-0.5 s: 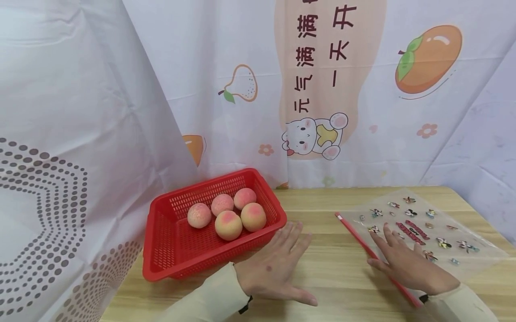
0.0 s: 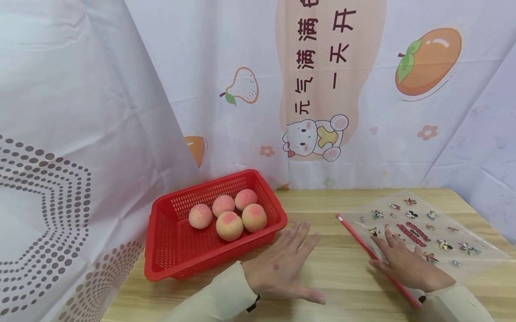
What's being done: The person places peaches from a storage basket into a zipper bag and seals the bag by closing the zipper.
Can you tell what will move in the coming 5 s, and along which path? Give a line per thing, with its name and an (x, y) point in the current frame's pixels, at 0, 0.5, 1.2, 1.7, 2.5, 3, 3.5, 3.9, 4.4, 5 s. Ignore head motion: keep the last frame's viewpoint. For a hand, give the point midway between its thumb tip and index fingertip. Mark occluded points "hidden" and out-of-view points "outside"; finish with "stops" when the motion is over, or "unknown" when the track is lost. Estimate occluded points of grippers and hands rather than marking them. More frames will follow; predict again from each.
clear zipper bag with red zip and cartoon print: (421, 236) (421, 236) (421, 236) (421, 236) (421, 236) (419, 236) (417, 235) (412, 234) (409, 235) (406, 236)
right hand: (371, 251) (368, 252) (370, 254) (369, 253) (370, 254) (372, 251) (373, 249) (376, 247) (380, 244) (378, 242)

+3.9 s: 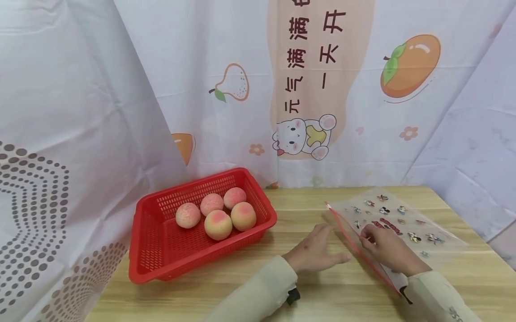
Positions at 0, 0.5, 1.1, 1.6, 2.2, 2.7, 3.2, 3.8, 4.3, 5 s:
clear zipper bag with red zip and cartoon print: (395, 230) (392, 231) (390, 232) (389, 234) (385, 236) (383, 237) (381, 239) (381, 241) stops
left hand: (344, 243) (346, 236) (348, 238) (349, 237) (346, 239) (344, 239) (339, 241) (332, 241) (324, 237) (323, 236)
right hand: (361, 243) (365, 241) (363, 238) (362, 238) (356, 238) (359, 233) (365, 223) (382, 217) (397, 221) (403, 223)

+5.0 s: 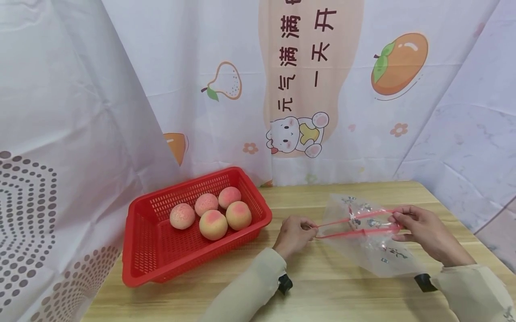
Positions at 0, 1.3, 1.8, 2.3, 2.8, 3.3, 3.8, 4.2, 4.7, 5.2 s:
clear zipper bag with red zip and cartoon print: (370, 236) (366, 232) (365, 230) stops
left hand: (318, 233) (322, 226) (316, 224) (307, 219) (298, 213) (275, 203) (251, 197) (240, 195) (226, 193) (218, 195)
right hand: (395, 218) (380, 216) (376, 215) (377, 215) (381, 216) (379, 214) (373, 213) stops

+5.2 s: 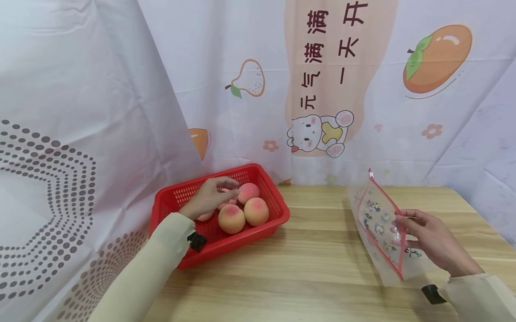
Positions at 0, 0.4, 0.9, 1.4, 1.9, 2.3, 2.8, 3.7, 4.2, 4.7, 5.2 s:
pink peach: (204, 211) (204, 211) (204, 211) (204, 211) (204, 211) (204, 211) (204, 208) (203, 204) (203, 198) (209, 194) (214, 191)
left hand: (237, 191) (231, 192) (222, 192) (215, 193) (210, 194) (208, 196) (209, 201) (205, 202) (203, 195) (210, 190) (215, 189)

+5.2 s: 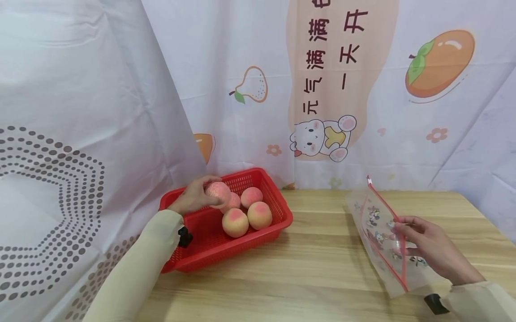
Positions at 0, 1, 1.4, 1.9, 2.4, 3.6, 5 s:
pink peach: (218, 194) (242, 193) (258, 193) (280, 193) (294, 197) (315, 203) (357, 213)
left hand: (219, 192) (246, 191) (262, 191) (284, 193) (299, 197) (322, 203) (364, 214)

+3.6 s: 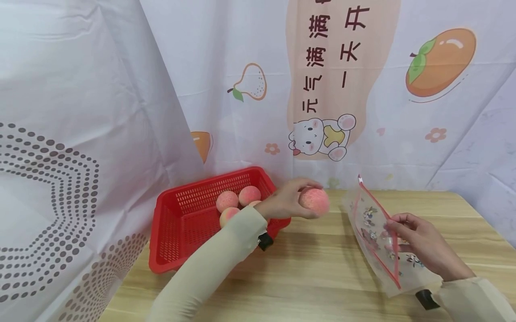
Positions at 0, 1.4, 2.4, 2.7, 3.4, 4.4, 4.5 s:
clear zipper bag with red zip and cartoon print: (381, 237) (384, 240) (387, 245) (387, 245) (390, 236) (398, 230) (398, 230)
pink peach: (314, 203) (357, 213) (362, 219) (361, 220) hidden (400, 234) (400, 234)
left hand: (321, 203) (364, 214) (371, 221) (370, 222) (355, 207) (290, 191) (287, 191)
right hand: (388, 226) (384, 224) (381, 223) (381, 224) (400, 207) (411, 201) (412, 201)

